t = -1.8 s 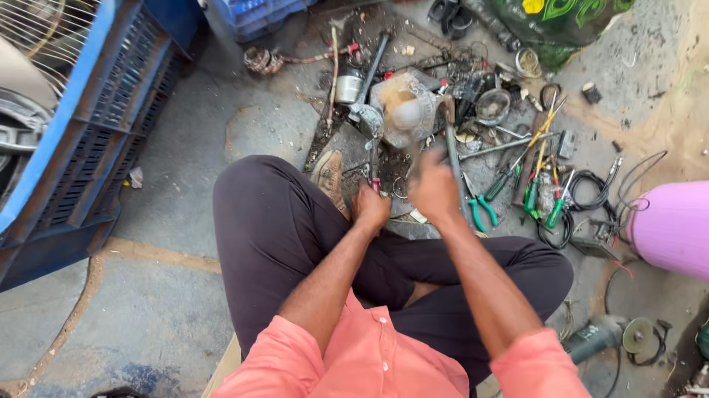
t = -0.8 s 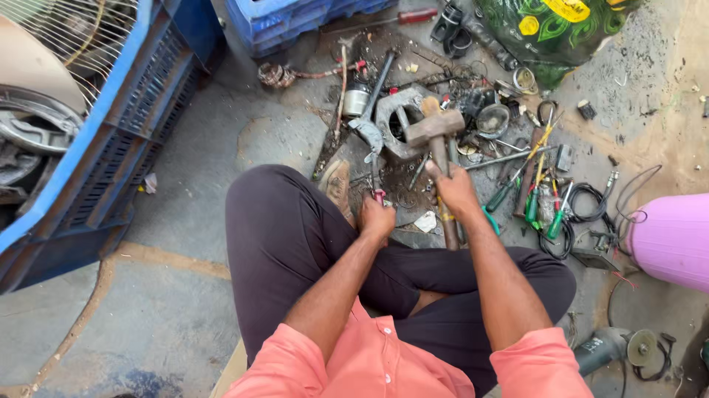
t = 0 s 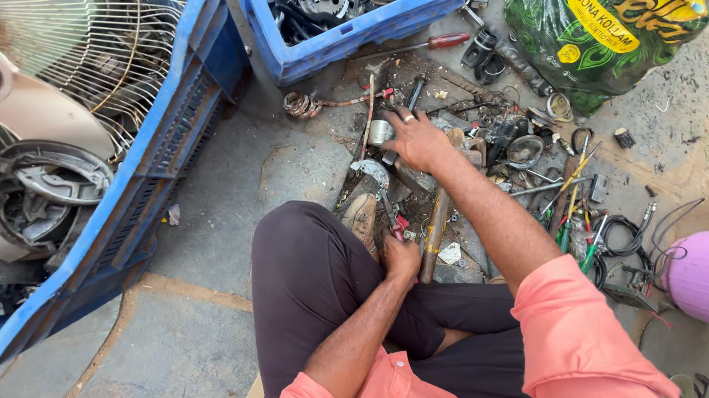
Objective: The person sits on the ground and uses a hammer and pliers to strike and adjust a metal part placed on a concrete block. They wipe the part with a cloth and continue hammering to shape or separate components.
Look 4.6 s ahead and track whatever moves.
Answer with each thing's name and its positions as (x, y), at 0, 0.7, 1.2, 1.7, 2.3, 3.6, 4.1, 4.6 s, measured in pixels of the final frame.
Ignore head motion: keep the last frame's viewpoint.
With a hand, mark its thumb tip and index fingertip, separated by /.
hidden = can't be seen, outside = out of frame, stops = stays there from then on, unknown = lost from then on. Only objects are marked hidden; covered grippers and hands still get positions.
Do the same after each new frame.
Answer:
wooden-handled sledge hammer: (440, 212) (440, 212) (440, 212) (440, 212) (481, 180) (495, 119) (431, 159) (453, 142)
red-handled pliers: (392, 219) (393, 222) (390, 224) (390, 215) (403, 218) (411, 220) stops
curved silver metal part: (373, 169) (378, 166) (384, 165) (384, 158) (403, 160) (408, 165) stops
dark steel rod: (410, 108) (585, 139) (558, 221) (550, 217) stops
right hand: (397, 166)/(381, 147) (627, 118)/(635, 120) (593, 189)/(603, 192) (442, 205)/(436, 207) (458, 212)/(470, 212) (492, 160)/(490, 169) (429, 187)/(446, 189) (460, 178)/(466, 176)

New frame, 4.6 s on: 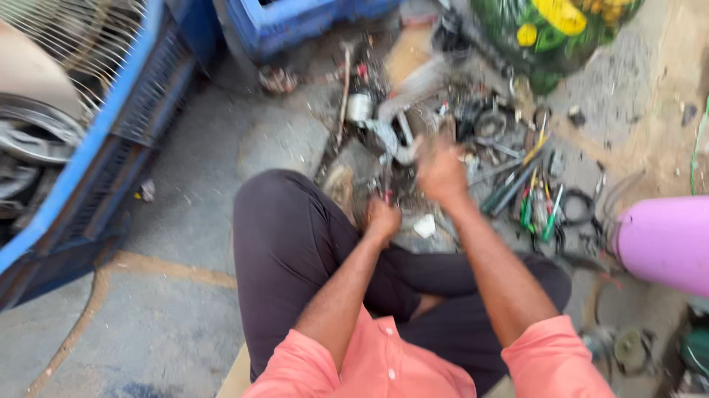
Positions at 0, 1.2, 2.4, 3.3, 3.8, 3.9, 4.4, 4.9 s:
wooden-handled sledge hammer: (421, 99) (561, 64) (531, 82) (452, 194) (439, 200) (438, 200) (442, 205) (510, 193)
red-handled pliers: (387, 190) (387, 196) (382, 189) (381, 186) (428, 237) (433, 245) (424, 262) (407, 299)
curved silver metal part: (383, 134) (380, 139) (375, 134) (386, 123) (468, 154) (478, 155) (473, 161) (471, 246)
left hand: (393, 207)/(379, 195) (397, 208)/(383, 205) (389, 205)/(379, 201) (394, 201)/(376, 188) (418, 251)/(448, 256) (411, 261)/(454, 273) (398, 281)/(441, 304) (398, 312)/(417, 334)
right hand: (428, 134)/(435, 134) (514, 106)/(500, 108) (519, 132)/(504, 146) (430, 206)/(433, 210) (420, 208)/(420, 207) (421, 209)/(424, 205) (430, 206)/(442, 200) (479, 257)/(465, 226)

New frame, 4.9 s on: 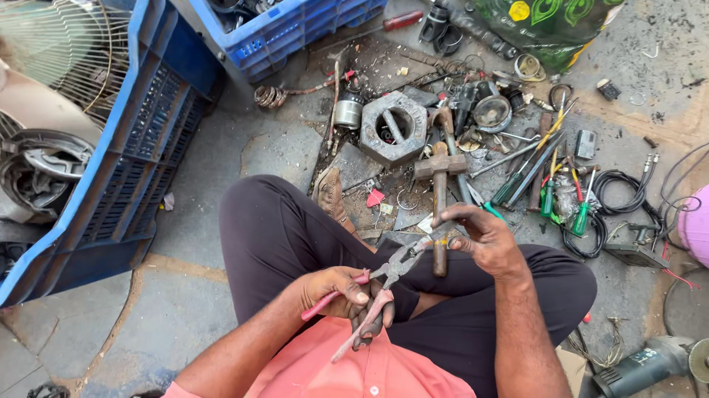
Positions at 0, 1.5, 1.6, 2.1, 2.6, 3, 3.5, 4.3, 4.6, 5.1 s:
wooden-handled sledge hammer: (440, 193) (440, 193) (440, 193) (440, 193) (440, 193) (440, 193) (440, 193) (421, 194) (397, 175) (298, 78)
red-handled pliers: (374, 287) (385, 231) (384, 232) (393, 234) (411, 238) (407, 223) (366, 174) (369, 174) (371, 179) (377, 180)
curved silver metal part: (443, 235) (436, 198) (438, 199) (436, 190) (449, 173) (443, 153) (365, 117) (362, 120) (365, 124) (370, 122)
left hand: (361, 299)/(386, 322) (383, 227)/(390, 234) (386, 243)/(389, 234) (393, 254)/(388, 237) (409, 257)/(401, 236) (416, 246)/(400, 233) (376, 187)/(371, 194) (378, 191)/(373, 196) stops
right hand: (454, 247)/(444, 217) (451, 199)/(441, 193) (453, 198)/(443, 192) (456, 197)/(444, 181) (472, 182)/(460, 161) (461, 161)/(446, 143) (458, 187)/(466, 183) (420, 199)/(420, 202) (421, 197)/(427, 200) (395, 133)/(412, 127)

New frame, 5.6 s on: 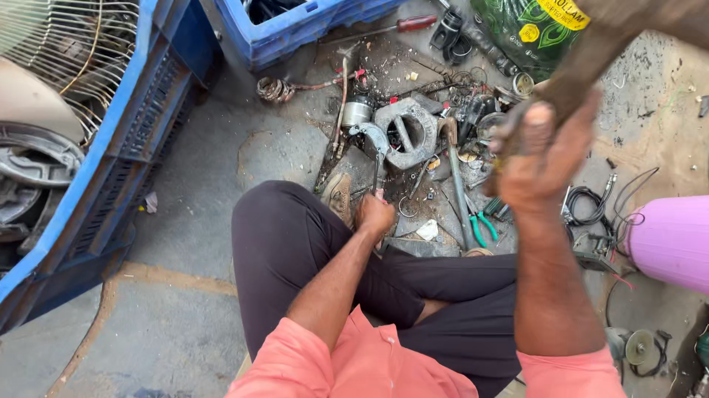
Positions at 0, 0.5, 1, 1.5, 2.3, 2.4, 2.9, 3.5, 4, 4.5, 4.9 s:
wooden-handled sledge hammer: (582, 66) (518, 87) (444, 142) (470, 115) (434, 171) (449, 168) (472, 152) (549, 194) (446, 174) (482, 165) (548, 159)
red-handled pliers: (379, 190) (383, 191) (381, 187) (385, 193) (377, 194) (377, 193) (385, 191) (389, 202) (390, 208) (395, 208) (390, 205)
curved silver metal part: (373, 135) (379, 136) (373, 132) (380, 136) (369, 141) (369, 138) (379, 135) (378, 148) (376, 150) (386, 151) (378, 152)
left hand: (389, 207)/(382, 208) (392, 206)/(383, 205) (390, 206)/(383, 204) (393, 208)/(388, 206) (388, 210)/(381, 205) (386, 208)/(379, 206) (392, 203)/(383, 204) (399, 217)/(387, 213) stops
right hand: (522, 132)/(527, 106) (493, 126)/(493, 129) (424, 158)/(437, 164) (427, 163)/(437, 159) (423, 171)/(432, 182) (434, 170)/(436, 183) (437, 163)/(449, 155) (473, 181)/(461, 195) (419, 186)/(435, 184) (440, 185)/(450, 184) (492, 165)/(488, 172)

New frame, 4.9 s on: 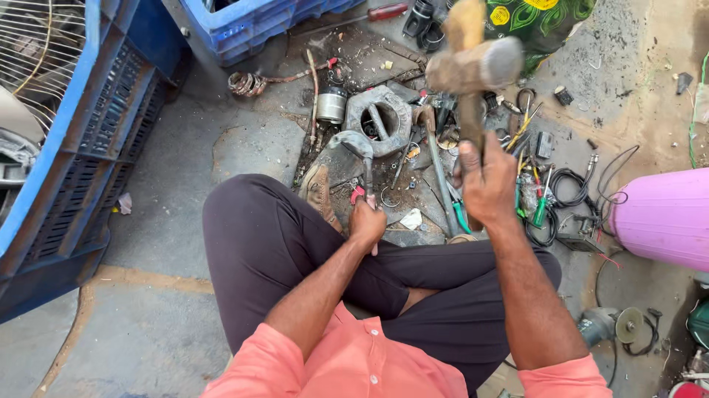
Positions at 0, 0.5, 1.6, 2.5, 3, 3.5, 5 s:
wooden-handled sledge hammer: (472, 108) (403, 142) (396, 148) (433, 108) (400, 142) (436, 93) (489, 143)
red-handled pliers: (369, 195) (372, 199) (373, 190) (369, 194) (367, 193) (373, 177) (346, 111)
curved silver metal part: (354, 142) (359, 145) (359, 135) (358, 142) (357, 142) (357, 127) (333, 35)
hexagonal iron weight block: (379, 121) (379, 121) (379, 121) (379, 121) (379, 121) (379, 121) (390, 103)
left hand: (378, 209)/(368, 204) (380, 212)/(372, 209) (380, 211)/(371, 202) (374, 209)/(369, 204) (375, 204)/(369, 201) (388, 189)/(385, 191) (355, 120)/(349, 118)
right hand: (461, 146)/(459, 154) (408, 170)/(419, 177) (401, 162)/(409, 162) (439, 145)/(432, 145) (406, 160)/(414, 166) (444, 113)/(446, 137) (359, 138)/(391, 97)

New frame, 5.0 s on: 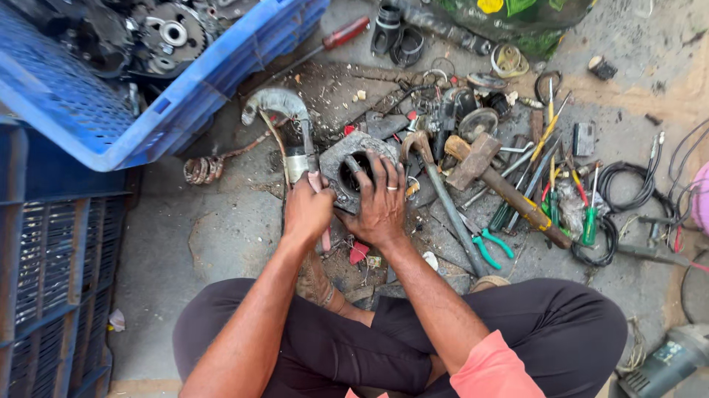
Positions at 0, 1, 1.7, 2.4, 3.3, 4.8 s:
red-handled pliers: (316, 182) (331, 191) (343, 200) (333, 211) (337, 207) (346, 232)
curved silver metal part: (278, 102) (287, 115) (305, 126) (278, 151) (291, 143) (329, 174)
hexagonal iron weight block: (360, 171) (361, 170) (370, 175) (364, 179) (375, 151) (375, 151)
left hand: (327, 192)/(322, 187) (347, 204)/(346, 195) (355, 209)/(352, 201) (352, 218)/(347, 209) (354, 220)/(360, 221) (354, 262)/(346, 249)
right hand: (338, 209)/(359, 164) (358, 212)/(356, 141) (368, 176)/(384, 118) (374, 165)/(376, 139) (393, 162)/(419, 144) (413, 210)/(433, 182)

